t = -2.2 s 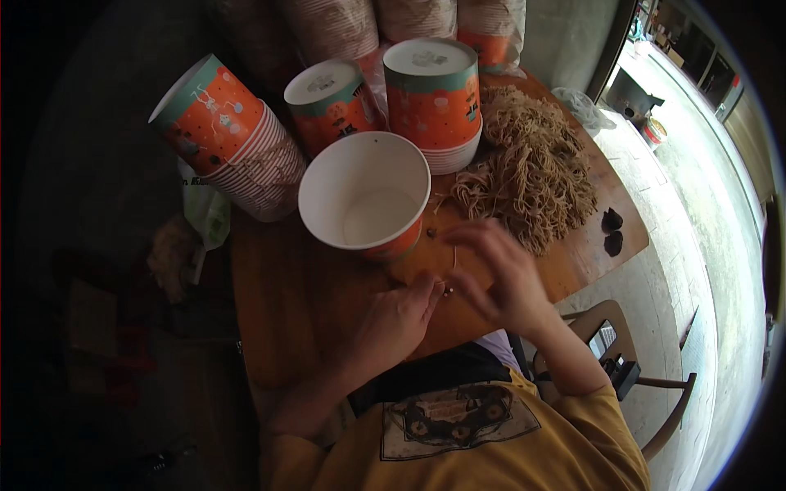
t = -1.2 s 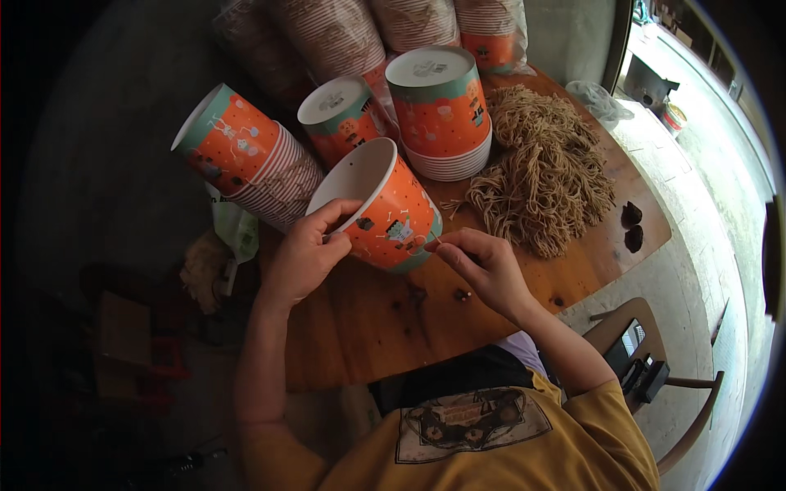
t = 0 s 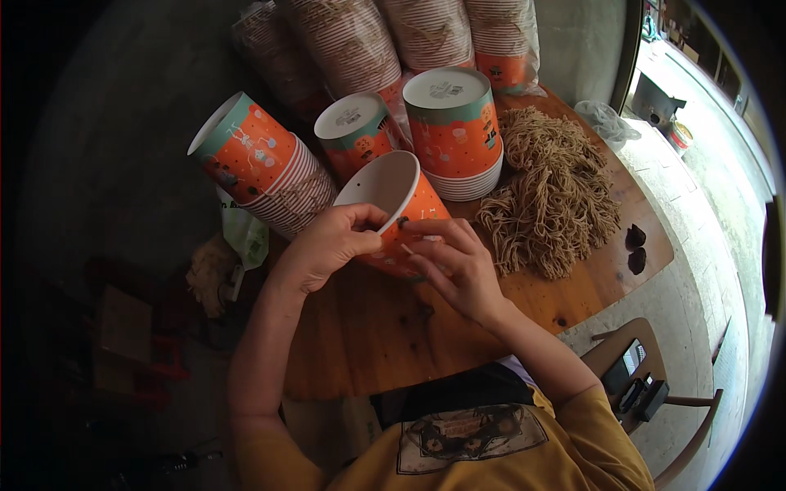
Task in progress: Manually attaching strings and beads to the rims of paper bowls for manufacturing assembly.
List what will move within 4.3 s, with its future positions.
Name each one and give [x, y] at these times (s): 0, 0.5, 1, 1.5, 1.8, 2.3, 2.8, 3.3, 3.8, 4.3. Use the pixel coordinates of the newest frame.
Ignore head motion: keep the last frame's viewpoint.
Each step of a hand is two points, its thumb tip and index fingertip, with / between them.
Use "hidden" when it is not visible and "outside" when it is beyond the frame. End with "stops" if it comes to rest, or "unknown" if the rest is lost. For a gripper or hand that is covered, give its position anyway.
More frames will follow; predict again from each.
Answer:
orange printed paper bowl: [391, 211] [398, 209] [402, 207] [405, 210] [403, 217] [405, 217] [410, 222] stops
piece of tan twine: [408, 249] [429, 239] [432, 238] [441, 246] [446, 250] [448, 220] [459, 219] [465, 211] [472, 206] [475, 211]
left hand: [378, 241]/[393, 229] [401, 238]/[411, 221] [418, 249]/[429, 225] [429, 246]/[441, 237] [435, 243]/[434, 242] [438, 201]/[442, 208] [459, 210]/[466, 211] [458, 209]/[466, 215] [460, 209]/[467, 210] [465, 219]/[474, 216]
right hand: [419, 262]/[412, 249] [435, 251]/[437, 248] [437, 247]/[446, 250] [441, 251]/[444, 249] [449, 259]/[445, 259] [455, 253]/[463, 244] [444, 190]/[450, 191] [477, 198]/[482, 188] [483, 209]/[485, 217] [466, 244]/[472, 234]

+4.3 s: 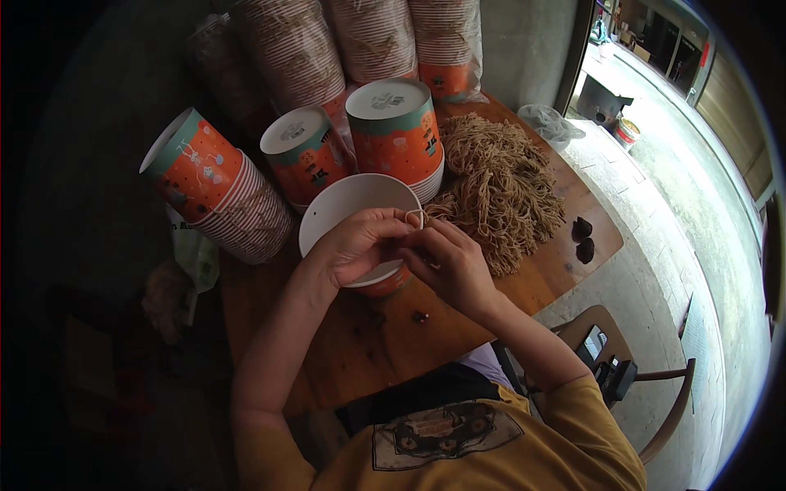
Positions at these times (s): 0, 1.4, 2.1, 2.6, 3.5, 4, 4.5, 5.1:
piece of tan twine: [416, 217] [420, 225] [416, 230] [409, 234] [421, 239] stops
left hand: [408, 226]/[416, 222] [410, 238]/[411, 219] [408, 246]/[422, 203] [404, 247]/[419, 185] [414, 245]/[418, 231] [406, 238]/[409, 232] [413, 246]/[412, 238] [411, 248]/[414, 230]
right hand: [410, 249]/[415, 239] [429, 218]/[432, 220] [421, 236]/[426, 227] [420, 240]/[424, 230] [427, 241]/[430, 240] stops

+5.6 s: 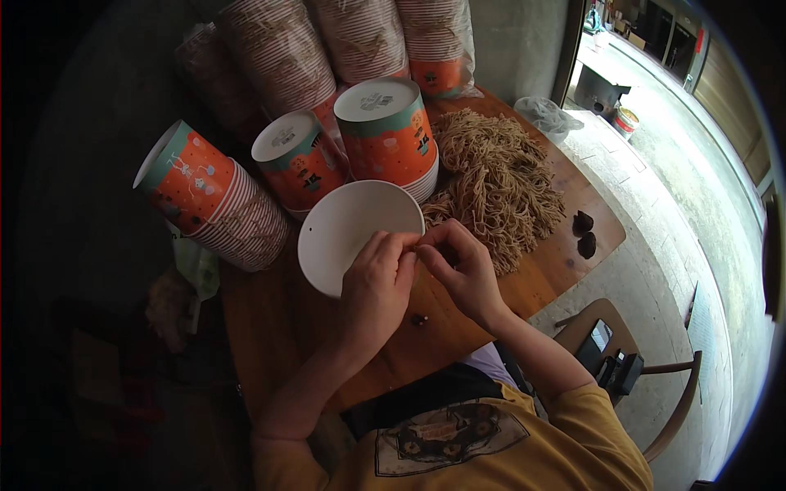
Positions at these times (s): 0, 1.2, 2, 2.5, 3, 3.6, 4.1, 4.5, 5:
left hand: [412, 255]/[413, 237] [415, 240]/[414, 210] [419, 244]/[413, 232] [417, 243]/[414, 234] [419, 243]/[420, 245] [420, 248]/[418, 245] [414, 234]/[418, 239] stops

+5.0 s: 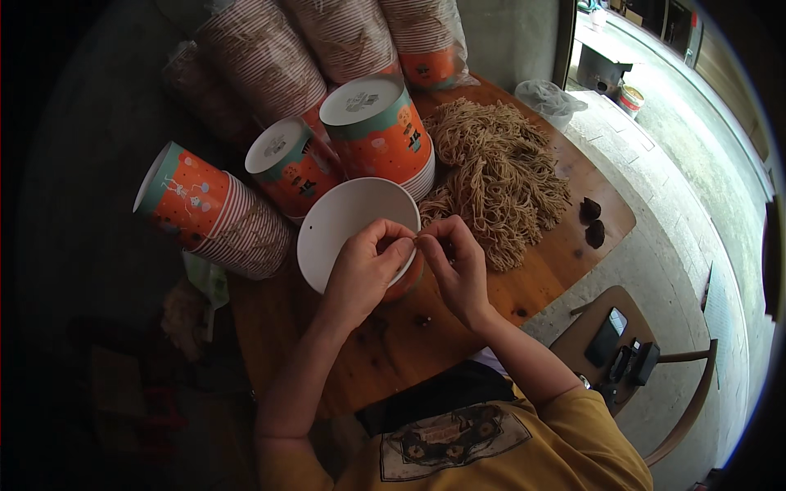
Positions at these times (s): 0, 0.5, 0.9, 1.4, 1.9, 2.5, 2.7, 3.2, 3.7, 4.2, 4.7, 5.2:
orange printed paper bowl: [361, 239] [361, 239] [359, 240] [359, 241] [359, 239] [359, 239] [358, 236] [361, 237] [363, 226] [350, 228] stops
piece of tan twine: [418, 238] [417, 236] [420, 237] [425, 235] [429, 238] [427, 237] [426, 233] [427, 238] [415, 253] [406, 252] stops
left hand: [407, 238]/[411, 238] [409, 234]/[414, 236] [413, 233]/[418, 237] [418, 239]/[415, 237] [417, 234]/[415, 238] [413, 230]/[411, 238] [412, 227]/[409, 235] [419, 252]/[412, 225] [393, 266]/[401, 224] [391, 265]/[395, 227] [397, 264]/[401, 226] [387, 265]/[393, 228]
right hand: [422, 240]/[426, 238] [427, 240]/[428, 230] [432, 245]/[426, 236] [427, 239]/[431, 235] [440, 237]/[442, 234] [447, 234]/[445, 227] [449, 230]/[444, 227] [426, 242]/[428, 239] [427, 257]/[432, 255] [420, 243]/[421, 247] [413, 265]/[417, 250] [414, 270]/[416, 254]

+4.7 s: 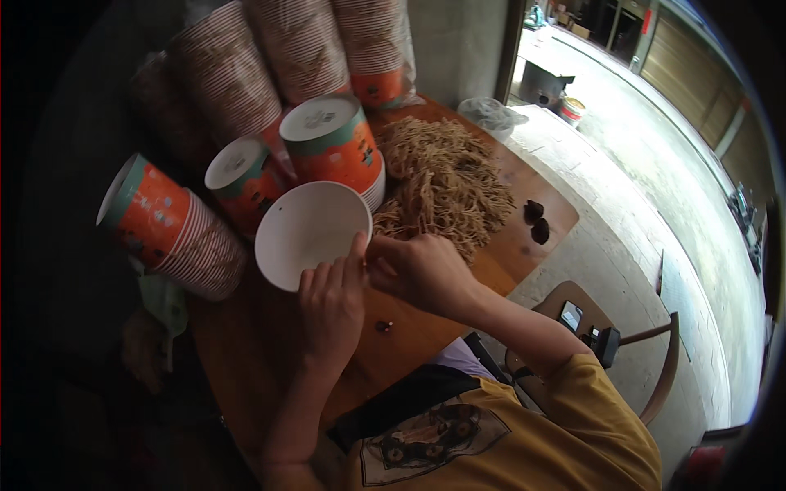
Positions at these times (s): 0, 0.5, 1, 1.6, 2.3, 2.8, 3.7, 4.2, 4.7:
orange printed paper bowl: [314, 238] [311, 238] [305, 234] [306, 236] [301, 234] [307, 238] [324, 242] [334, 265] [326, 256]
piece of tan twine: [367, 263] [366, 261] [366, 260] [365, 265] [358, 256] [345, 259] [323, 263] [339, 221] [355, 228]
left hand: [358, 272]/[361, 234] [348, 274]/[352, 237] [343, 267]/[345, 231] [340, 269]/[345, 230] [348, 267]/[345, 229] [348, 266]/[343, 252] [328, 291]/[333, 294] [288, 271]/[283, 279] [271, 272]/[273, 235]
right hand: [373, 270]/[377, 257] [375, 274]/[376, 259] [381, 258]/[383, 254] [377, 259]/[378, 260] [372, 256]/[371, 243] [343, 262]/[333, 252] [314, 223]/[299, 226] [470, 138]/[446, 127] [473, 174]/[459, 166]

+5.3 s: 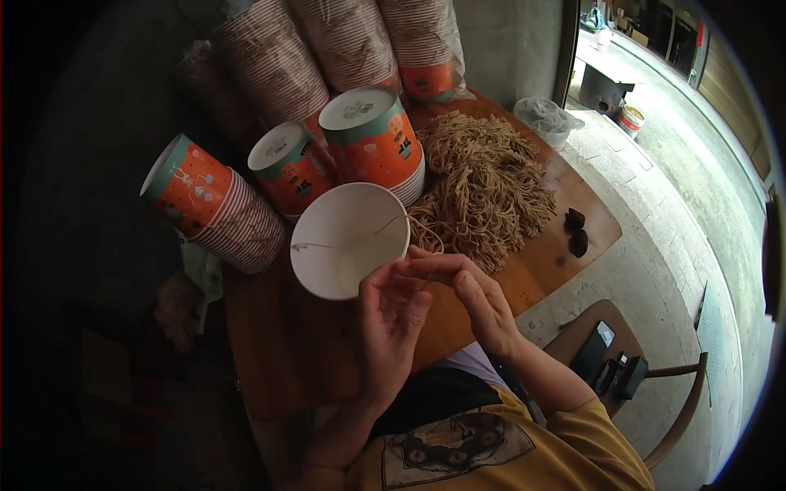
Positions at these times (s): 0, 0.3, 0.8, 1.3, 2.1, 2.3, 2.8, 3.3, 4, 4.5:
orange printed paper bowl: [351, 242] [351, 242] [351, 242] [351, 242] [333, 251] [330, 255] [327, 256] [328, 256] [328, 259] [337, 252]
piece of tan twine: [387, 226] [394, 215] [393, 217] [390, 255] [359, 244] [354, 195] [300, 220] [302, 222] [298, 232] [374, 246]
left hand: [416, 288]/[406, 265] [420, 295]/[423, 287] [426, 316]/[426, 303] [412, 311]/[423, 295] [302, 260]/[310, 242] [314, 261]/[319, 247] [339, 281]/[343, 251] [347, 286]/[351, 256] [369, 266]/[371, 267] [362, 237]/[365, 243]
right hand: [463, 273]/[416, 264] [451, 293]/[418, 269] [454, 298]/[445, 267] [435, 309]/[435, 300] [366, 266]/[369, 258] [363, 249]/[370, 242] [363, 267]/[370, 264] [364, 271]/[373, 264] [384, 268]/[390, 263] [410, 240]/[403, 233]

